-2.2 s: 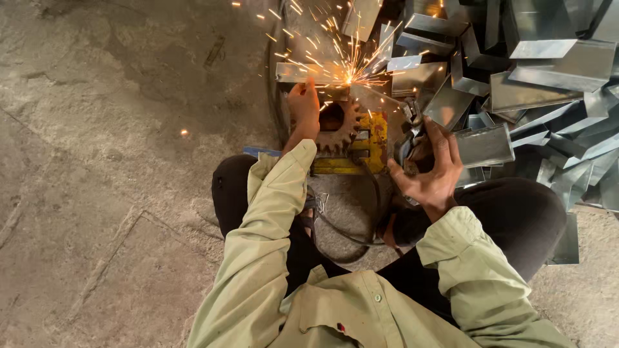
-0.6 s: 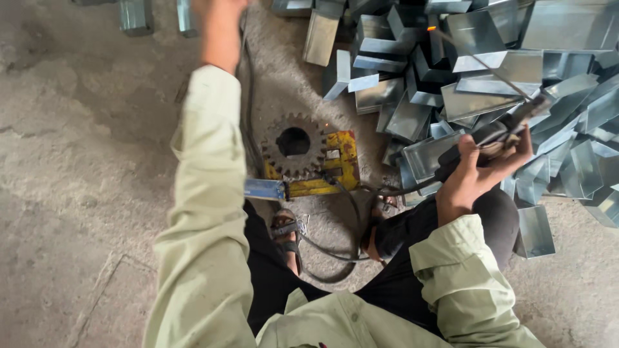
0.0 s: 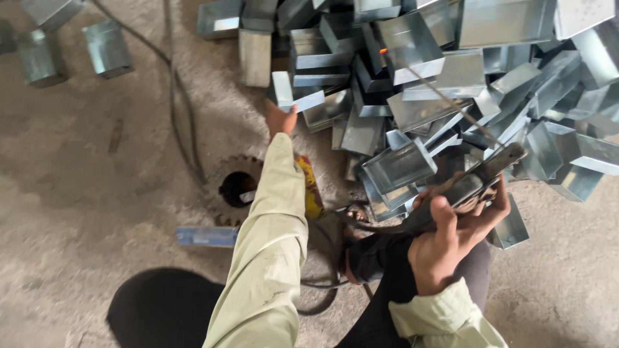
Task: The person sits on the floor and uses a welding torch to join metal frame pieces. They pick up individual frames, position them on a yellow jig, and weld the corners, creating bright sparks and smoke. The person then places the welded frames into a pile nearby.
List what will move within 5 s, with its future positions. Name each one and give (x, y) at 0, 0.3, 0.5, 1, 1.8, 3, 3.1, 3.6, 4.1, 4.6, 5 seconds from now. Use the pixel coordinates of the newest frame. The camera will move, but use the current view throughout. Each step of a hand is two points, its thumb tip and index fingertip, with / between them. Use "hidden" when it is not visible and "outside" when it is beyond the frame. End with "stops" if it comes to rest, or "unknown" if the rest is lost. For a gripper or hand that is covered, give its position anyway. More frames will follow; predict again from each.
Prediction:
welding electrode holder with rod: (469, 186) (464, 183) (457, 197) (410, 220) (321, 240) (316, 242) (316, 240) (336, 240) (344, 235) (331, 240) (325, 248)
folded sheet metal frame: (280, 91) (280, 89) (271, 102) (207, 226) (215, 202) (215, 202) (215, 202) (215, 202) (225, 176) (218, 161) (219, 167)
left hand: (295, 103)/(266, 98) (283, 98)/(276, 96) (268, 77)/(262, 78) (262, 175)/(249, 171) (148, 152)/(147, 144) (116, 156)/(117, 151) (117, 155)/(117, 149) (140, 152)/(143, 141) (240, 178)/(225, 162) (213, 159)/(224, 163) (215, 162)/(227, 169)
right hand: (438, 196)/(494, 175) (434, 197)/(495, 169) (425, 209)/(486, 180) (372, 233)/(428, 204) (308, 264)/(331, 216) (306, 267)/(323, 227) (305, 267)/(327, 218) (320, 259)/(351, 220) (331, 262)/(361, 215) (320, 268)/(345, 221) (316, 273)/(336, 227)

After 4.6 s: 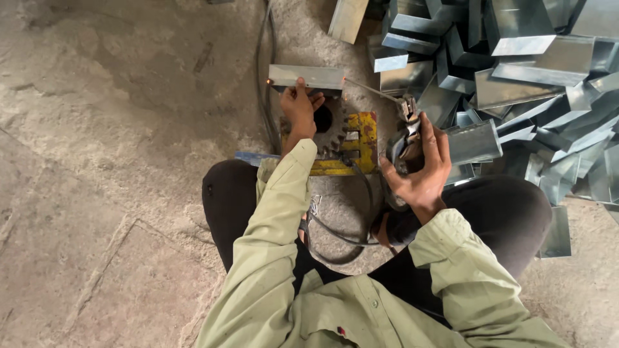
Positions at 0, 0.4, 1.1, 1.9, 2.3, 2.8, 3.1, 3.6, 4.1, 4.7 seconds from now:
welding electrode holder with rod: (408, 133) (401, 140) (398, 141) (417, 131) (426, 128) (432, 129) (428, 128) (409, 140) (405, 135) (409, 134)
folded sheet metal frame: (307, 79) (307, 83) (306, 82) (311, 78) (309, 99) (285, 101) (308, 107) (312, 111) stops
left hand: (300, 79)/(306, 88) (302, 81)/(308, 92) (305, 85)/(308, 91) (306, 77)/(310, 87) (310, 79)/(311, 82) (297, 103)/(303, 87) (320, 96)/(330, 84) (283, 72)/(282, 58) (258, 63)/(256, 54) (265, 69)/(261, 58)
right hand: (389, 160)/(427, 115) (383, 165)/(418, 119) (381, 163)/(412, 119) (396, 156)/(439, 111) (405, 156)/(447, 111) (407, 155)/(451, 112) (405, 154)/(448, 109) (388, 160)/(425, 115) (390, 158)/(424, 113) (386, 154)/(415, 119)

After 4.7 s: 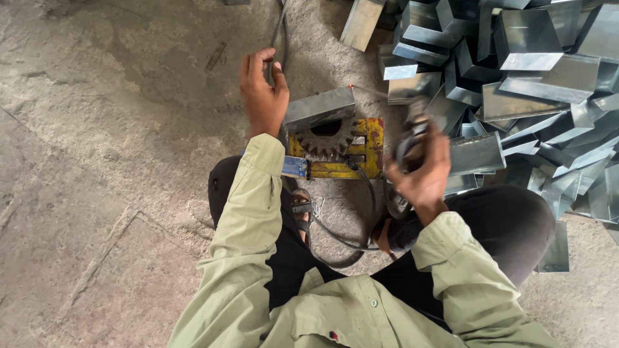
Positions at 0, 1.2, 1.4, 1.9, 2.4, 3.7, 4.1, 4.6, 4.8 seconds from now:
welding electrode holder with rod: (413, 137) (410, 142) (410, 142) (409, 142) (407, 140) (414, 144) (398, 145) stops
folded sheet metal frame: (318, 109) (318, 109) (318, 109) (318, 109) (318, 109) (309, 84) (309, 87) (314, 81) (314, 82)
left hand: (275, 65)/(272, 54) (274, 67)/(271, 54) (274, 65)/(272, 53) (274, 66)/(271, 52) (275, 64)/(271, 49) (303, 78)/(304, 83) (308, 79)/(311, 87) stops
right hand: (390, 156)/(420, 123) (387, 159)/(427, 122) (387, 160)/(420, 125) (385, 158)/(423, 122) (386, 157)/(422, 122) (390, 163)/(432, 129) (382, 167)/(417, 132) stops

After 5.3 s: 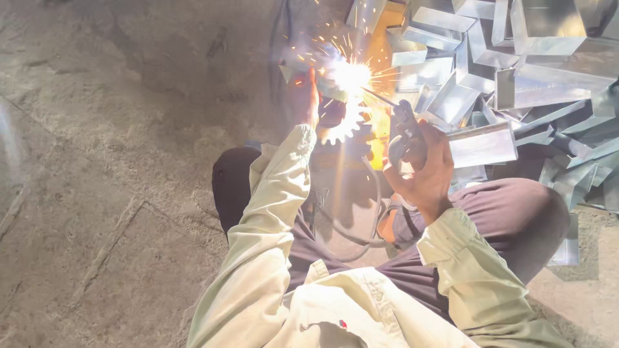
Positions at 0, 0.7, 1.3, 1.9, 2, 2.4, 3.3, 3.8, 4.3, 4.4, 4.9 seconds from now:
welding electrode holder with rod: (406, 135) (442, 130) (534, 128) outside outside outside (584, 130) (472, 137) (432, 152) (432, 154) (437, 153)
folded sheet metal frame: (547, 26) (547, 26) (547, 26) (547, 26) (547, 26) (547, 26) (325, 104) (334, 111) (333, 102) stops
left hand: (317, 68)/(319, 75) (313, 66)/(310, 66) outside (561, 265)/(589, 248) (550, 134)/(569, 97) (533, 79)/(560, 31) (347, 93)/(353, 84) (349, 90)/(351, 87) (307, 50)/(302, 43) (308, 48)/(303, 41) (308, 45)/(304, 39)
right hand: (390, 157)/(422, 120) (416, 148)/(467, 110) (501, 135)/(563, 121) outside outside outside (554, 130)/(609, 128) (438, 155)/(494, 124) (409, 173)/(444, 138) (409, 174)/(444, 138) (413, 173)/(449, 137)

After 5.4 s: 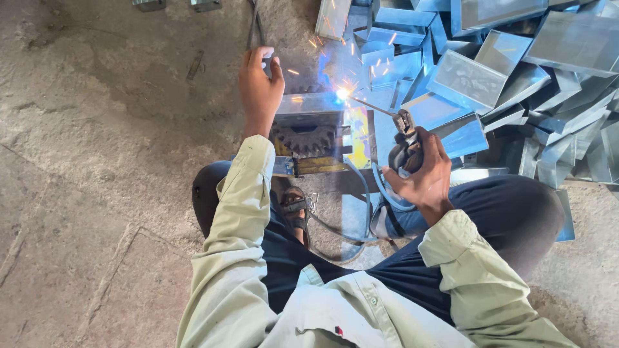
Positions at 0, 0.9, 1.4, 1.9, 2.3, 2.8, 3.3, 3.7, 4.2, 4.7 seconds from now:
welding electrode holder with rod: (406, 143) (427, 139) (415, 147) (391, 142) (402, 144) (398, 140) (395, 139) (407, 139) (411, 134) (404, 129)
folded sheet metal frame: (309, 108) (312, 105) (300, 84) (302, 85) (303, 84) (302, 83) (300, 80) (303, 81) (303, 101) (292, 97)
left hand: (276, 56)/(272, 49) (324, 112)/(317, 84) (296, 82)/(293, 83) (296, 84)/(301, 90) (301, 83)/(306, 91) (300, 84)/(304, 92) (300, 82)/(303, 91) (300, 80)/(303, 85) (305, 84)/(306, 87) (300, 93)/(300, 79)
right hand: (388, 166)/(413, 132) (403, 162)/(436, 125) (396, 167)/(425, 131) (376, 158)/(402, 120) (383, 159)/(409, 123) (380, 161)/(404, 123) (377, 158)/(399, 123) (382, 154)/(411, 122) (389, 155)/(418, 119) (383, 153)/(413, 118)

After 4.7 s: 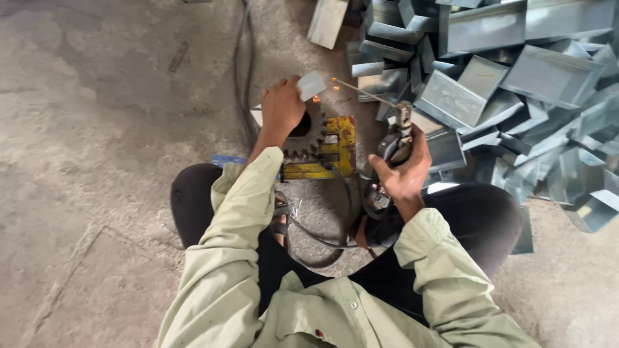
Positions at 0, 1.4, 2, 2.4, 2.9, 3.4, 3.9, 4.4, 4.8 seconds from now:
welding electrode holder with rod: (399, 135) (393, 138) (412, 142) (405, 142) (393, 142) (390, 135) (390, 136) (405, 138) (407, 136)
folded sheet metal frame: (290, 99) (306, 110) (306, 110) (306, 110) (306, 110) (306, 110) (306, 110) (308, 102) (293, 73)
left hand: (299, 95)/(300, 82) (276, 57)/(275, 48) (277, 58)/(276, 48) (272, 55)/(272, 45) (271, 55)/(270, 45) (271, 57)/(270, 46) (270, 52)/(269, 40) (317, 108)/(305, 75) (301, 74)/(294, 74)
right hand: (377, 157)/(407, 125) (373, 158)/(404, 121) (402, 140)/(410, 130) (377, 151)/(411, 123) (372, 158)/(406, 129) (370, 158)/(398, 129) (372, 158)/(394, 135) (384, 151)/(421, 126) (385, 152)/(422, 124)

